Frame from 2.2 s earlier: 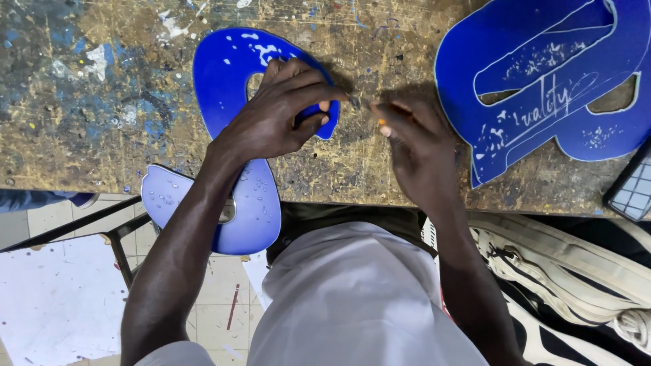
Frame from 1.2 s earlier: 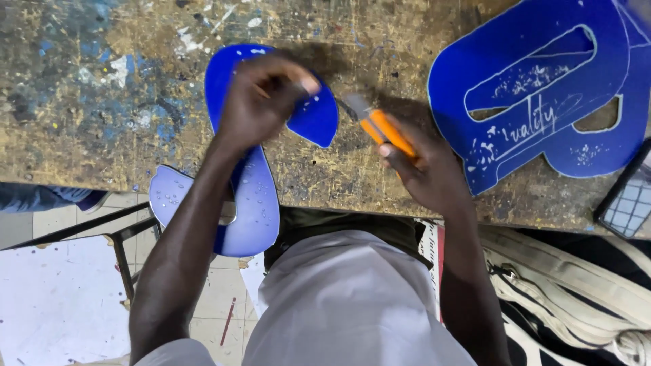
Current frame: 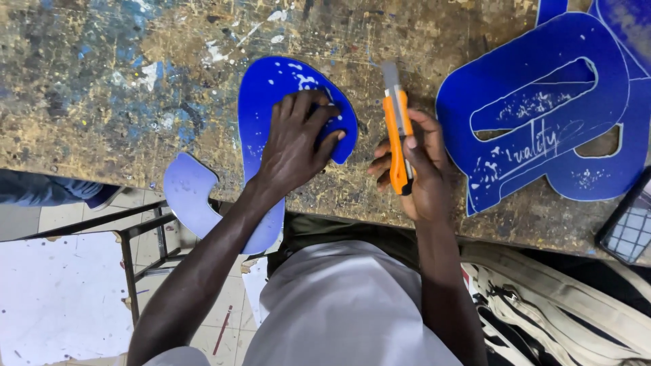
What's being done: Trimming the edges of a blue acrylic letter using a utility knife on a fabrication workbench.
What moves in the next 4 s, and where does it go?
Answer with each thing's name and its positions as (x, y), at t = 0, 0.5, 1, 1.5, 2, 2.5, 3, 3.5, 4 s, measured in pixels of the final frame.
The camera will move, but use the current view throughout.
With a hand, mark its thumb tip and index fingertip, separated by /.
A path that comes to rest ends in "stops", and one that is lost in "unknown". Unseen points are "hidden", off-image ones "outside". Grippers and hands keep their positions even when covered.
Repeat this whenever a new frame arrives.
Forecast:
blue acrylic letter S: (257, 163) (257, 155) (246, 142) (249, 137) (248, 133) stops
orange utility knife: (399, 135) (395, 144) (425, 146) (414, 131) (393, 128) (393, 126) (393, 125) (389, 130) (386, 133)
left hand: (342, 132)/(337, 117) (344, 137)/(342, 119) (340, 145)/(341, 119) (343, 135)/(337, 104) stops
right hand: (412, 138)/(411, 111) (402, 149)/(404, 122) (489, 199)/(413, 116) (408, 128)/(408, 110) (380, 127)/(381, 109) (381, 124)/(381, 109) (382, 124)/(383, 109) (377, 131)/(377, 112) (372, 137)/(374, 115)

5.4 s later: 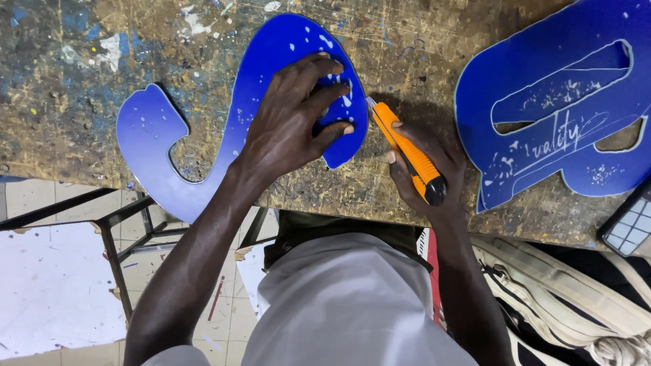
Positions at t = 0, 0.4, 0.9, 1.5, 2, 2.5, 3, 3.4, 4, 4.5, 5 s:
orange utility knife: (409, 151) (407, 160) (405, 168) (401, 174) (397, 183) (411, 153) (412, 143) (413, 141) (409, 143) (407, 148) (404, 154)
left hand: (354, 126)/(348, 91) (353, 127)/(348, 91) (353, 126)/(348, 91) (354, 126)/(350, 89) (354, 125)/(348, 90) (347, 146)/(342, 72) (342, 149)/(350, 82) (336, 144)/(348, 81) (339, 142)/(348, 82) (345, 140)/(348, 80) (344, 139)/(348, 81)
right hand: (392, 151)/(395, 132) (389, 160)/(398, 139) (388, 166)/(398, 145) (384, 170)/(393, 152) (382, 181)/(393, 162) (392, 152)/(400, 129) (394, 142)/(402, 121) (396, 139)/(403, 116) (391, 144)/(399, 121) (389, 147)/(397, 126) (387, 154)/(396, 133)

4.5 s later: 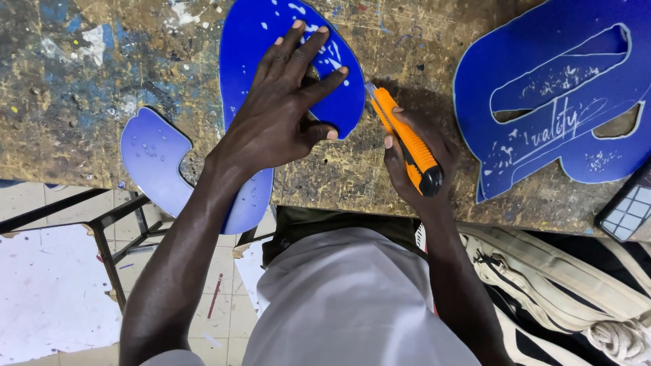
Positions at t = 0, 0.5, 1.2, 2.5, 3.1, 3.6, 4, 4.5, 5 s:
blue acrylic letter S: (245, 116) (245, 116) (247, 118) (255, 132) (262, 141) (262, 142) (262, 141) (260, 131) (248, 115)
orange utility knife: (408, 139) (405, 146) (405, 153) (404, 163) (403, 163) (402, 169) (401, 180) (433, 164) (435, 153)
left hand: (344, 133)/(345, 71) (343, 132)/(346, 71) (348, 131)/(347, 71) (354, 132)/(344, 70) (363, 131)/(344, 70) (363, 134)/(344, 70) (363, 134)/(344, 70) (353, 132)/(349, 69) (351, 135)/(360, 113)
right hand: (389, 139)/(397, 117) (388, 146)/(396, 124) (387, 150)/(398, 129) (387, 159)/(400, 139) (385, 158)/(399, 139) (388, 160)/(398, 144) (385, 172)/(396, 157) (428, 156)/(446, 146) (475, 205)/(447, 147)

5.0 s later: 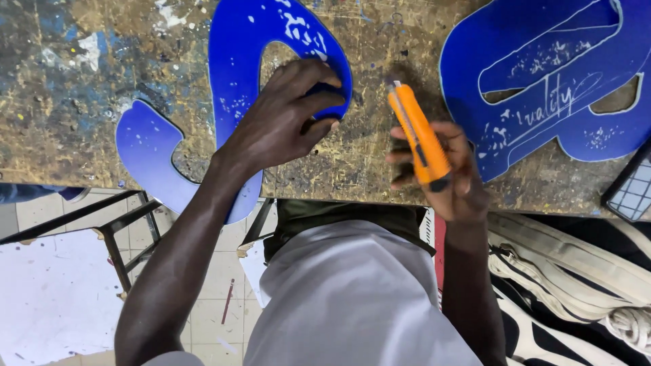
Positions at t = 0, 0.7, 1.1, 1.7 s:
orange utility knife: (419, 135) (387, 153) stops
right hand: (461, 184)/(432, 129) (384, 163)/(384, 136) (384, 162)/(384, 135) (382, 161)/(388, 133)

